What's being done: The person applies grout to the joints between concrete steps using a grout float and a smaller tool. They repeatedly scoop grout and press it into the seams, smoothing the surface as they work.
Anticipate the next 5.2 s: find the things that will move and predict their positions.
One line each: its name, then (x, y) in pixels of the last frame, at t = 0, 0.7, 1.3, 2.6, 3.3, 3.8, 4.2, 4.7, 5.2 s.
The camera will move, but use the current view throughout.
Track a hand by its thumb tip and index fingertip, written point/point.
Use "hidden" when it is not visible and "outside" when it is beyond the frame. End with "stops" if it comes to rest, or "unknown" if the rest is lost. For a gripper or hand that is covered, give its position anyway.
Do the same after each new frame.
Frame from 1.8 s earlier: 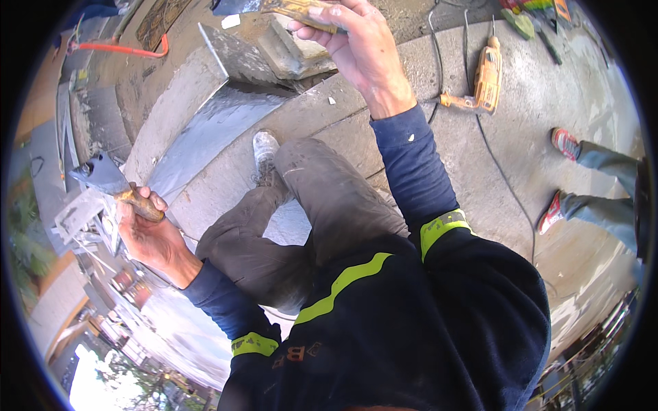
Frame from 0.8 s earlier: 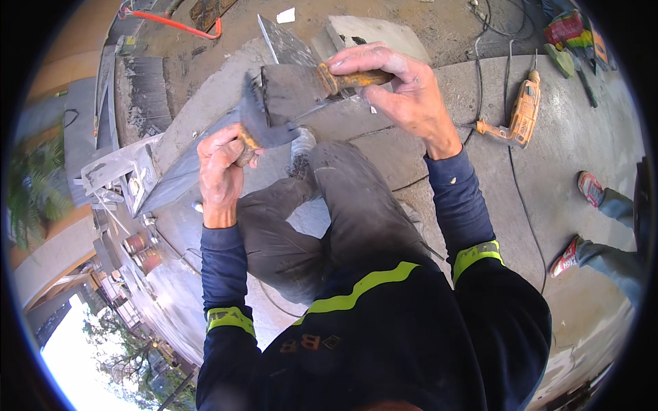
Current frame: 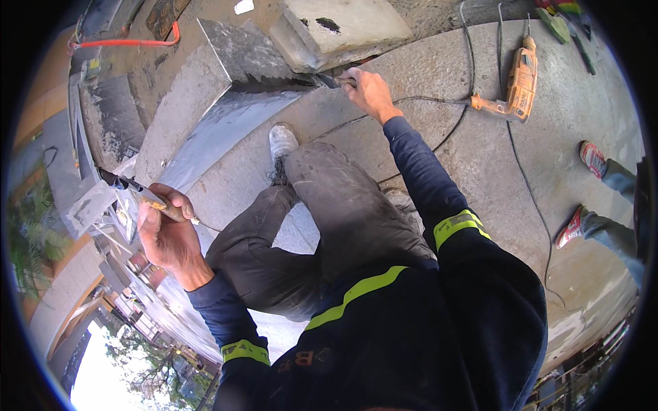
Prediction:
wide putty knife with wooden handle: (142, 195) (176, 68) hidden (157, 177) (157, 171) (155, 170) stops
narrow putty knife with wooden handle: (333, 81) (383, 19) (568, 68) (255, 107) (248, 104) (252, 104) (255, 106) (254, 107) (250, 109)
left hand: (147, 215)/(158, 195) (147, 97)/(168, 81) unknown
right hand: (347, 86)/(347, 78) (388, 66)/(395, 28) (565, 140)/(561, 107) (255, 116)/(264, 110) (249, 111)/(257, 105) (251, 110)/(262, 103) (255, 112)/(264, 106) (253, 113)/(261, 108) (249, 116)/(252, 114)

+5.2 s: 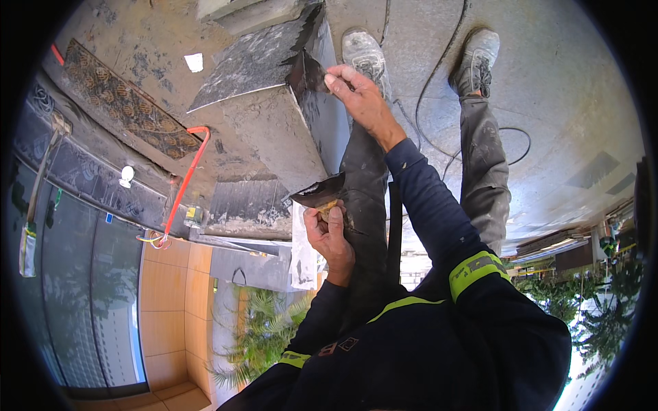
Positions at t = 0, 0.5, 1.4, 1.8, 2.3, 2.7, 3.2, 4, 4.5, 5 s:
wide putty knife with wooden handle: (323, 197) (323, 160) (568, 83) (547, 95) (543, 87) (542, 88) (541, 88) (540, 87) (530, 76) (394, 107)
narrow putty knife with wooden handle: (320, 76) (385, 108) (344, 61) (323, 65) (319, 60) (320, 59) (323, 58) (324, 59) (327, 65) (472, 65)
left hand: (332, 210)/(326, 202) (304, 175)/(304, 166) (544, 89)/(527, 69) (528, 99)/(514, 88) (523, 96)/(509, 80) (522, 95)/(508, 78) (521, 96)/(508, 79) (522, 96)/(508, 78) (510, 82)/(496, 65) (375, 119)/(363, 105)
right hand: (327, 81)/(325, 76) (394, 100)/(387, 94) (353, 63)/(356, 60) (332, 64)/(336, 57) (326, 63)/(334, 58) (329, 60)/(335, 56) (331, 58)/(336, 55) (332, 59)/(334, 62) (334, 66)/(341, 72) (480, 67)/(474, 55)

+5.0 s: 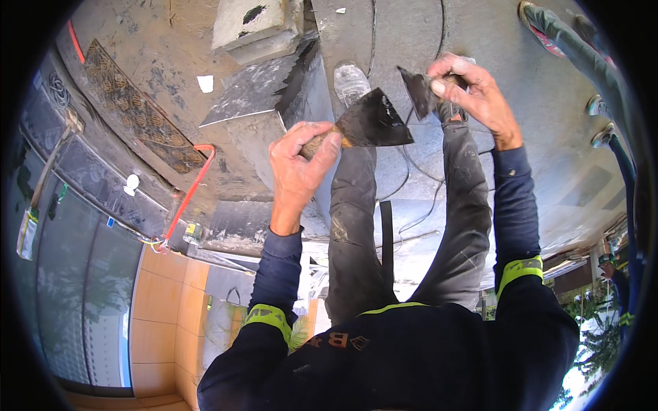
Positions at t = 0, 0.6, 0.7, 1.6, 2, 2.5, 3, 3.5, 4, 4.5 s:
wide putty knife with wooden handle: (356, 128) (381, 103) (431, 82) (484, 91) (484, 92) (485, 94) (485, 95) (485, 96) (483, 98) (413, 66)
narrow putty knife with wooden handle: (424, 88) (434, 41) (410, 33) (316, 77) (315, 71) (316, 73) (317, 71) (318, 71) (319, 75) (401, 44)
left hand: (339, 138)/(332, 128) (365, 112)/(360, 97) (409, 96)/(400, 80) (470, 101)/(459, 90) (470, 103)/(458, 92) (471, 104)/(458, 96) (471, 106)/(458, 98) (471, 107)/(458, 99) (470, 107)/(457, 97) (394, 76)/(387, 67)
right hand: (429, 89)/(427, 80) (439, 45)/(442, 38) (416, 42)/(418, 37) (321, 77)/(326, 76) (321, 76)/(326, 73) (322, 75)/(327, 74) (324, 75)/(330, 75) (324, 75)/(330, 78) (325, 79)/(330, 87) (424, 60)/(418, 54)

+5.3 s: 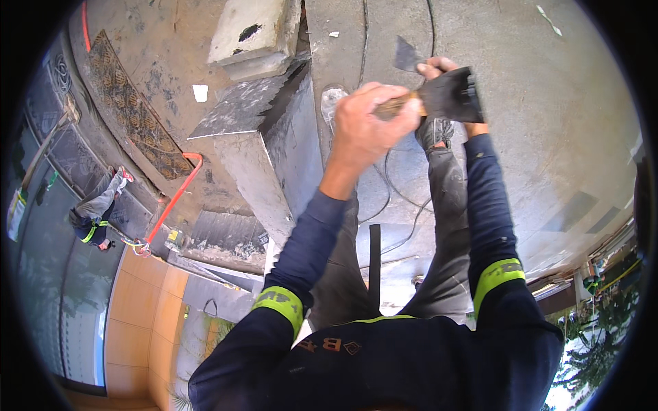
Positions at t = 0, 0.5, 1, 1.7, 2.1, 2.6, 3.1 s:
wide putty knife with wooden handle: (431, 99) (459, 113) (453, 112) stops
narrow putty knife with wooden handle: (414, 62) (317, 87) (309, 85) (310, 82) (311, 83) (312, 84) (317, 97)
left hand: (410, 107)/(402, 93) (445, 123)/(434, 117) (442, 123)/(430, 116) (441, 125)/(430, 112) (441, 125)/(429, 112) (441, 126)/(430, 114) (435, 122)/(424, 109)
right hand: (418, 69)/(419, 66) (323, 91)/(326, 90) (315, 89)/(318, 89) (314, 87)/(321, 86) (316, 87)/(322, 87) (316, 88)/(322, 91) (324, 97)/(328, 104)

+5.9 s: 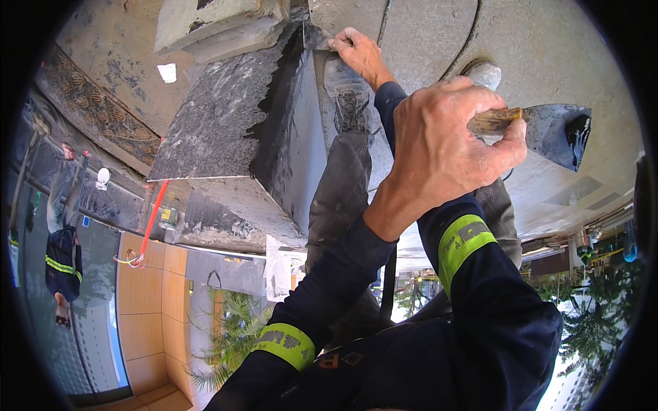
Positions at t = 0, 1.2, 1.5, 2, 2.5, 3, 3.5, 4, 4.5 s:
wide putty knife with wooden handle: (532, 124) (532, 128) (532, 130) (528, 134) (516, 196) (509, 362) outside outside (527, 387)
narrow putty knife with wooden handle: (324, 41) (326, 39) (327, 40) (328, 44) (469, 101) (591, 339) outside hidden hidden
left hand: (513, 135)/(494, 111) (512, 138)/(493, 110) (510, 141)/(492, 113) (504, 140)/(490, 115) (496, 214)/(491, 184) (491, 385)/(492, 358) outside outside (535, 384)/(532, 378)
right hand: (330, 42)/(338, 41) (333, 40)/(336, 38) (334, 41)/(337, 38) (331, 43)/(335, 41) (478, 127)/(480, 110) (588, 347)/(594, 331) unknown

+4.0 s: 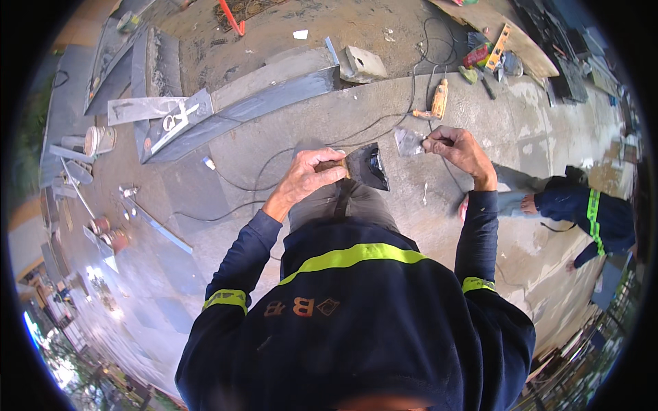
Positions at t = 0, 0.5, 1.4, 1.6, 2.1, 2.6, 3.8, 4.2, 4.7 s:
wide putty knife with wooden handle: (356, 165) (338, 246) (475, 297) (469, 304) (463, 338) (485, 314) (394, 193) (372, 221) (241, 273)
narrow putty knife with wooden handle: (419, 143) (426, 221) (463, 321) (463, 343) (499, 342) (521, 302) (446, 188) (423, 193) (278, 131)
left hand: (340, 171)/(343, 163) (343, 265)/(339, 249) (459, 315)/(450, 307) (453, 324)/(445, 318) (459, 349)/(457, 338) (479, 327)/(478, 315) (384, 223)/(380, 203) (366, 252)/(365, 231) (263, 284)/(253, 275)
right hand: (428, 148)/(430, 144) (433, 231)/(428, 226) (486, 316)/(483, 312) (488, 335)/(484, 332) (508, 337)/(507, 338) (528, 298)/(530, 300) (476, 207)/(469, 183) (450, 184)/(434, 183) (297, 150)/(289, 143)

